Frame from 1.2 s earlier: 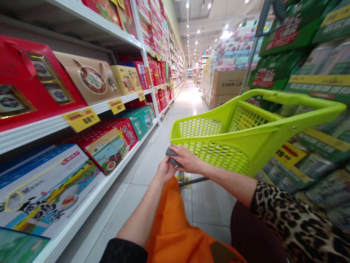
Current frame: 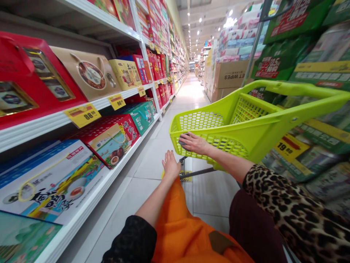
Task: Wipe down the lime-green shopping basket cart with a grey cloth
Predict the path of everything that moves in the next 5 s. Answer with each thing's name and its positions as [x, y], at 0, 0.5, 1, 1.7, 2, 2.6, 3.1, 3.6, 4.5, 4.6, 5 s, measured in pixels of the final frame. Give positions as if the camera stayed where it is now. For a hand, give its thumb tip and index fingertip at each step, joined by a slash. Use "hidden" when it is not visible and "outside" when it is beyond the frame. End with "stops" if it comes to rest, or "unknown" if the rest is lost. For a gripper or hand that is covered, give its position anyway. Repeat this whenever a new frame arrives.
grey cloth: [183, 140] [191, 140] [199, 157] [208, 159] [212, 144] [220, 138] [230, 155] [232, 163] [249, 170] [257, 156] [269, 134]
left hand: [177, 163]/[172, 150] [184, 164]/[179, 151] [189, 168]/[185, 153] [198, 169]/[193, 153] [202, 166]/[197, 150] [209, 167]/[206, 150] [216, 170]/[214, 153] [221, 174]/[220, 157] [230, 170]/[231, 152] [231, 166]/[231, 149] [235, 163]/[237, 145]
right hand: [185, 145]/[181, 145] [195, 144]/[189, 145] [200, 163]/[198, 163] [210, 163]/[206, 162] [217, 147]/[209, 145] [227, 142]/[219, 140] [234, 158]/[226, 155] [238, 171]/[229, 168] [253, 171]/[244, 169] [266, 160]/[254, 155] [278, 141]/[265, 132]

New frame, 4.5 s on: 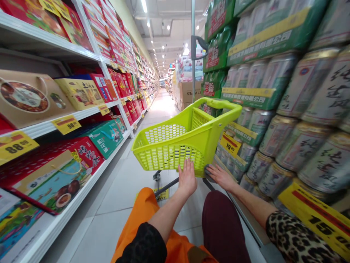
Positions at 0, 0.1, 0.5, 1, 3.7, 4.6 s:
lime-green shopping cart: [179, 142] [179, 142] [177, 142] [173, 141] [170, 140] [140, 128]
grey cloth: [209, 173] [212, 159] [214, 140] [221, 115] [173, 153] [149, 175]
left hand: [193, 177]/[192, 161] [192, 174]/[191, 158] [194, 171]/[194, 153] [188, 164]/[188, 147] [167, 165]/[168, 148] [153, 171]/[152, 171]
right hand: [212, 174]/[207, 173] [218, 161]/[210, 159] [220, 145]/[211, 140] [227, 122]/[222, 110] [177, 157]/[171, 150] [188, 98]/[178, 91]

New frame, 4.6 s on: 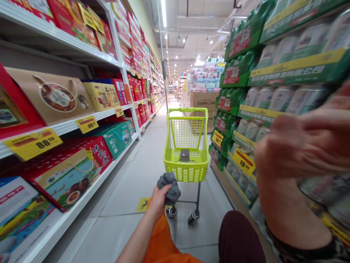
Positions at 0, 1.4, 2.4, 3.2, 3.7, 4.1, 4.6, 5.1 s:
grey cloth: [169, 188] [177, 168] [198, 164] [177, 163] [201, 163] [188, 158] [198, 158] [194, 160]
left hand: [173, 185]/[171, 183] [172, 173]/[171, 159] [174, 176]/[174, 159] [169, 174]/[170, 156] [168, 172]/[171, 158] [172, 174]/[173, 159] stops
right hand: [240, 130]/[232, 124] [180, 170]/[176, 163] [197, 166]/[193, 161] [178, 166]/[175, 160] [201, 167]/[197, 161] [190, 160]/[188, 154] [196, 164]/[193, 157] [196, 166]/[192, 161]

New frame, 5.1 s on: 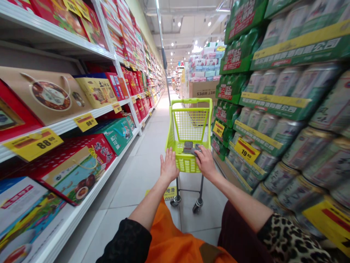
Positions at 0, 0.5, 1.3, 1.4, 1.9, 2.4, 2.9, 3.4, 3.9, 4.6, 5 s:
grey cloth: [195, 151] [200, 152] [194, 152] [188, 153] [178, 161] [170, 179] [173, 165] [176, 162] [179, 161] [192, 161] [197, 174]
left hand: [175, 167]/[174, 152] [174, 168]/[174, 152] [179, 163]/[175, 152] [182, 160]/[182, 155] [179, 164]/[182, 159] [163, 172]/[174, 175] [163, 185]/[159, 171] [171, 187]/[167, 171] [178, 188]/[173, 171] [187, 188]/[182, 170] [189, 191]/[185, 173]
right hand: [197, 157]/[193, 152] [201, 158]/[197, 153] [199, 153]/[196, 148] [194, 152]/[192, 146] [180, 166]/[176, 156] [173, 179]/[164, 174] [174, 176]/[169, 175] [177, 173]/[170, 171] [183, 171]/[175, 169] [196, 172]/[187, 170] [201, 182]/[193, 180]

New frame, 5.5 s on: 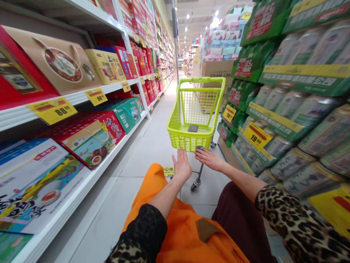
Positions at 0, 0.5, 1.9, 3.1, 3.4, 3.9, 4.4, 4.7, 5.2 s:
lime-green shopping cart: [195, 120] [195, 120] [195, 120] [194, 120] [197, 121] [202, 122] [200, 117] [197, 118] [192, 119]
grey cloth: [199, 150] [185, 139] [173, 141] [192, 136] [207, 134] [242, 130] [225, 136] [231, 133] [232, 130]
left hand: [187, 166]/[184, 150] [177, 160]/[174, 145] [166, 162]/[162, 147] [172, 140]/[175, 129] [183, 140]/[187, 131] [201, 141]/[207, 128] [202, 132]/[210, 121] [191, 127]/[198, 116] [180, 122]/[184, 110]
right hand: [202, 161]/[195, 159] [187, 150]/[179, 148] [174, 151]/[170, 149] [198, 139]/[191, 133] [215, 136]/[208, 130] [245, 136]/[238, 127] [230, 142]/[223, 130] [233, 136]/[228, 127] [233, 132]/[229, 126]

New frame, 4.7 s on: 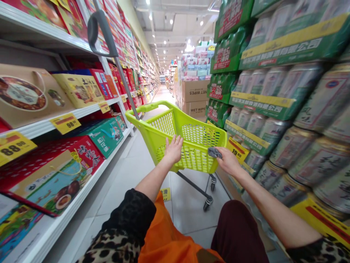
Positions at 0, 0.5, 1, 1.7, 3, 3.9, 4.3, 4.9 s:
lime-green shopping cart: [182, 140] [177, 143] [176, 140] stops
grey cloth: [214, 153] [215, 149] [184, 142] [179, 139] [161, 129] [175, 132] [190, 136] [209, 140]
left hand: [176, 151]/[182, 138] [164, 146]/[168, 134] [174, 144]/[178, 131] [183, 142]/[185, 139] [168, 131]/[168, 132] [179, 136]/[180, 134] [192, 142]/[194, 138] [213, 148]/[217, 142]
right hand: [217, 156]/[211, 147] [216, 152]/[212, 145] [189, 147]/[185, 135] [198, 152]/[197, 139] [208, 152]/[203, 142] [217, 154]/[214, 142] [217, 154]/[213, 142] [219, 153]/[217, 139]

